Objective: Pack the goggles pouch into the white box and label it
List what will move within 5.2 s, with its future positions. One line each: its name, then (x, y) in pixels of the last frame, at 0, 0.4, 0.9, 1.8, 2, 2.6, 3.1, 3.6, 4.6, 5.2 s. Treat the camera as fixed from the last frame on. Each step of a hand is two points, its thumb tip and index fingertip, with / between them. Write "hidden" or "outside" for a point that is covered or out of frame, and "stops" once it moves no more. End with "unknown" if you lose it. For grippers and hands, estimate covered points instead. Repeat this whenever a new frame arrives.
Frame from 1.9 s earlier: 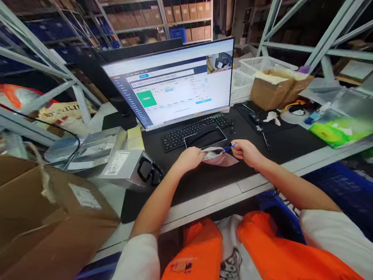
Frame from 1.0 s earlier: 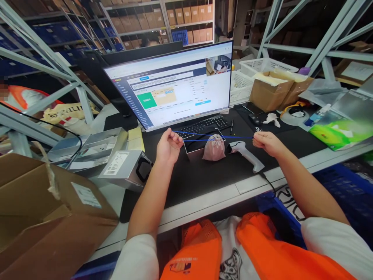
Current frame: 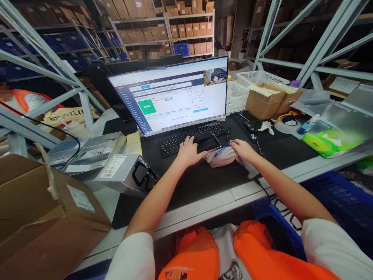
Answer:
gray pouch with blue drawstring: (221, 157) (221, 158) (233, 158) (199, 179) (199, 180) (198, 178) (189, 182) (209, 174) hidden hidden
black zippered glasses case: (206, 142) (197, 131) (199, 175) (199, 186) (198, 186) (199, 183) (195, 185) (211, 182) (208, 181) (208, 179)
left hand: (205, 151)/(196, 145) (195, 137)/(190, 129) (196, 189)/(191, 189) (194, 189)/(185, 172) (188, 183)/(188, 178) (185, 191)/(185, 188) (189, 192)/(182, 195) (211, 193)/(209, 175) (212, 185)/(207, 171) (209, 178)/(203, 177)
right hand: (230, 141)/(230, 147) (231, 155)/(228, 145) (240, 154)/(240, 145) (217, 175)/(208, 170) (212, 179)/(208, 176) (224, 178)/(224, 178) (196, 185)/(196, 185) (224, 176)/(217, 173) (203, 171)/(207, 173) (208, 183)/(207, 174)

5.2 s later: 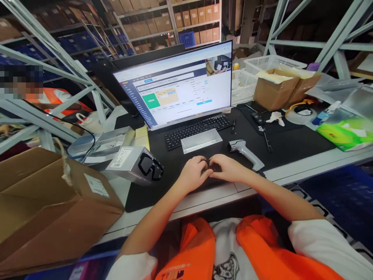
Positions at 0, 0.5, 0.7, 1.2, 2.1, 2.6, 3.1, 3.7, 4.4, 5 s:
black zippered glasses case: (210, 170) (209, 170) (207, 173) (206, 172) (204, 176) (199, 170) (196, 168) (204, 161) (205, 165) (209, 155)
left hand: (211, 170)/(205, 169) (204, 168)/(201, 171) (199, 171)/(197, 173) (198, 166)/(197, 170) (197, 164)/(196, 168) (180, 163)/(182, 166) (174, 164)/(175, 167) (184, 156)/(187, 161) (193, 151)/(194, 158) (212, 166)/(206, 145)
right hand: (211, 175)/(210, 166) (213, 173)/(211, 167) (212, 173)/(212, 169) (213, 169)/(211, 165) (210, 172)/(213, 172) (214, 169)/(214, 163) (198, 175)/(194, 155) (207, 172)/(202, 152) (209, 157)/(210, 156) (215, 152)/(215, 148)

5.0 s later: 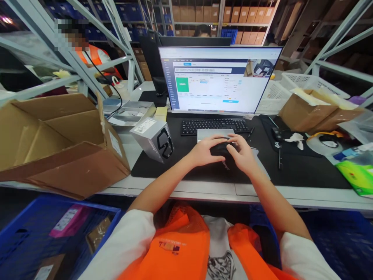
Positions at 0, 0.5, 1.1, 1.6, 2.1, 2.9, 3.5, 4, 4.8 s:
black zippered glasses case: (223, 151) (219, 137) (216, 136) (211, 139) (229, 140) (216, 149) (234, 155) hidden hidden
silver-white inner box tray: (213, 135) (213, 135) (213, 135) (203, 144) (206, 133) (197, 144) (228, 146) hidden hidden
white box sleeve with goggles print: (152, 138) (152, 138) (152, 138) (152, 138) (183, 124) (186, 132) (206, 142) (202, 141) (206, 138)
gray barcode scanner: (259, 161) (259, 161) (259, 161) (259, 161) (259, 161) (259, 161) (259, 161) (259, 161) (274, 156)
left hand: (223, 161)/(224, 140) (204, 129)/(200, 124) (203, 132)/(200, 124) (173, 140)/(159, 128) (164, 122)/(169, 126) (172, 125)/(168, 128) (192, 137)/(187, 137) (206, 160)/(201, 150) (198, 147)/(188, 128)

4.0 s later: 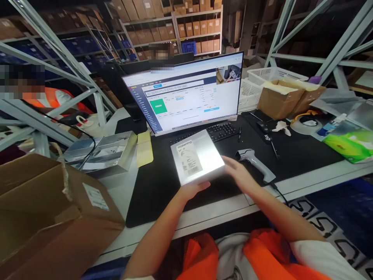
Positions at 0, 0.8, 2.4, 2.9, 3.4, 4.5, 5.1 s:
white box sleeve with goggles print: (197, 159) (201, 152) (210, 152) (206, 153) (201, 154) stops
gray barcode scanner: (256, 163) (279, 162) (299, 143) stops
yellow sticker sheets: (145, 148) (145, 148) (145, 148) (145, 148) (145, 148) hidden (173, 154)
black computer mouse: (263, 127) (263, 127) (263, 127) (264, 127) (265, 127) (266, 125) (258, 121)
slim black utility knife: (273, 148) (273, 148) (260, 140) (249, 147) stops
left hand: (209, 182)/(199, 168) (195, 166)/(179, 151) (208, 177)/(192, 158) unknown
right hand: (228, 162)/(224, 157) (272, 173)/(265, 169) (263, 147)/(265, 141) (259, 127)/(262, 120) (261, 127)/(263, 122) (261, 124)/(267, 117) (183, 148)/(189, 150)

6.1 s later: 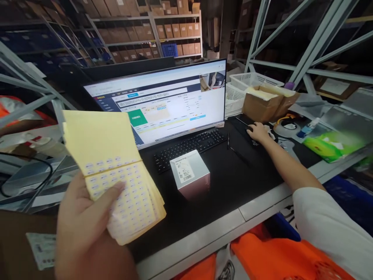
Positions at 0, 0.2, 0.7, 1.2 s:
yellow sticker sheets: (128, 181) (117, 175) (149, 178) (154, 183)
black computer mouse: (252, 130) (249, 129) (243, 136) (243, 136)
right hand: (246, 129)/(249, 126) (242, 131)/(246, 129) (184, 154)/(185, 155) (171, 168)/(177, 170)

